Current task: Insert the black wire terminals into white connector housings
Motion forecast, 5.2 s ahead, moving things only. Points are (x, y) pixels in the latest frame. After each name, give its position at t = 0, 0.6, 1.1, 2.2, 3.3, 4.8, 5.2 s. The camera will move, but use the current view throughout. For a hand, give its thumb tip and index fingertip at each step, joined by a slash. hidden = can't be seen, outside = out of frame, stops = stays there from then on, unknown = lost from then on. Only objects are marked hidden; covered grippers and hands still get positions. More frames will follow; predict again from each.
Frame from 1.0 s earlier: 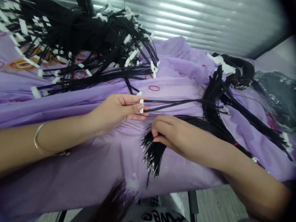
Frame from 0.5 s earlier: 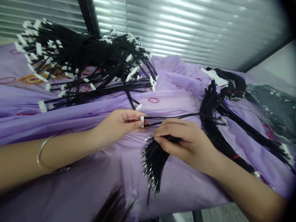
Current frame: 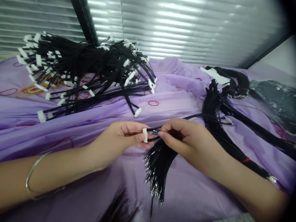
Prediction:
few black wires with metal terminals: (178, 134) (173, 138) (169, 139) (177, 135) (171, 137) (175, 140) (174, 137)
right hand: (162, 135)/(162, 141) (160, 138)/(160, 143) (157, 138)/(158, 145) (162, 134)/(160, 135) (160, 135)/(158, 137) (164, 141)/(161, 145) (163, 139)/(163, 144)

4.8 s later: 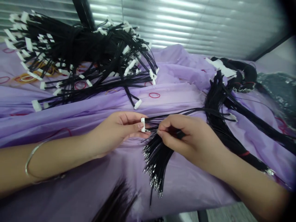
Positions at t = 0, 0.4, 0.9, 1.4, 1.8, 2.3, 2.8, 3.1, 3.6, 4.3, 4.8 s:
few black wires with metal terminals: (176, 132) (175, 129) (173, 131) (172, 131) (168, 132) hidden hidden hidden hidden hidden hidden
few black wires with metal terminals: hidden hidden hidden hidden hidden hidden hidden (172, 137) (178, 127) (178, 130) (179, 129)
left hand: (149, 125)/(152, 123) (150, 128)/(153, 125) (150, 129)/(154, 127) (150, 129)/(154, 127) (151, 132)/(156, 130) (147, 123)/(149, 121) (147, 123)/(149, 121) (148, 123)/(151, 121) (148, 125)/(150, 122) stops
right hand: (163, 133)/(161, 137) (163, 131)/(162, 136) (161, 131)/(160, 135) (162, 130)/(160, 134) (156, 132)/(156, 136) (163, 144)/(160, 145) (160, 151)/(160, 154) (161, 141)/(159, 143) (167, 129)/(166, 136) (168, 133)/(166, 140) (169, 132)/(168, 138)

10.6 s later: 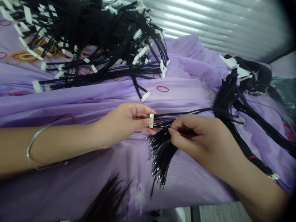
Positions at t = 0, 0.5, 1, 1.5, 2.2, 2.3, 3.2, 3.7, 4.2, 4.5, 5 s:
few black wires with metal terminals: (186, 131) (185, 130) (180, 128) (178, 128) (176, 130) (176, 130) (177, 131) (174, 129) (176, 129) (176, 127) (171, 129)
right hand: (173, 134)/(174, 139) (172, 132)/(172, 138) (166, 127)/(164, 134) (166, 128)/(165, 134) (166, 130)/(165, 135) (166, 129)/(165, 134) (165, 130)/(165, 135) (163, 127)/(162, 133) (161, 127)/(162, 131) (164, 125)/(162, 132) (158, 124)/(155, 128)

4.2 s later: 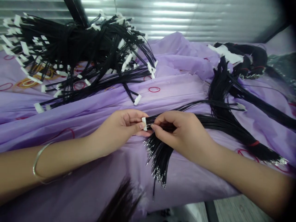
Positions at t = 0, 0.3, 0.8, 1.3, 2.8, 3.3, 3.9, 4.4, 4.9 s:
white connector housing with black wires: (145, 124) (145, 124) (144, 125) (144, 122) (145, 123) (142, 116) (140, 111) (141, 114) (141, 127)
few black wires with metal terminals: (169, 127) (169, 125) (165, 128) (168, 126) (165, 129) hidden hidden hidden (178, 127)
left hand: (149, 125)/(152, 121) (150, 125)/(153, 121) (151, 125)/(152, 120) (151, 125)/(152, 119) (150, 124)/(151, 120) (146, 118)/(150, 115) (145, 114)/(146, 109) (147, 115)/(146, 111) (147, 129)/(150, 125)
right hand: (155, 127)/(156, 131) (158, 125)/(157, 132) (152, 125)/(151, 129) (157, 129)/(155, 130) (154, 126)/(155, 130) (162, 122)/(159, 101) (164, 117)/(161, 113) (159, 129)/(157, 127) (161, 131)/(161, 135)

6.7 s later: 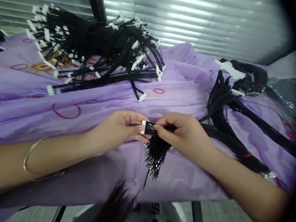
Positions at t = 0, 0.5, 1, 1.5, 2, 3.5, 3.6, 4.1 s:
few black wires with metal terminals: (171, 128) (185, 119) (171, 124) (171, 127) (182, 118) (174, 129) stops
right hand: (158, 129)/(157, 135) (170, 118)/(161, 120) (159, 125)/(161, 117) (156, 127)/(167, 128) (171, 117)/(167, 118) (160, 127)/(163, 133) (160, 128)/(164, 133) (156, 129)/(163, 133)

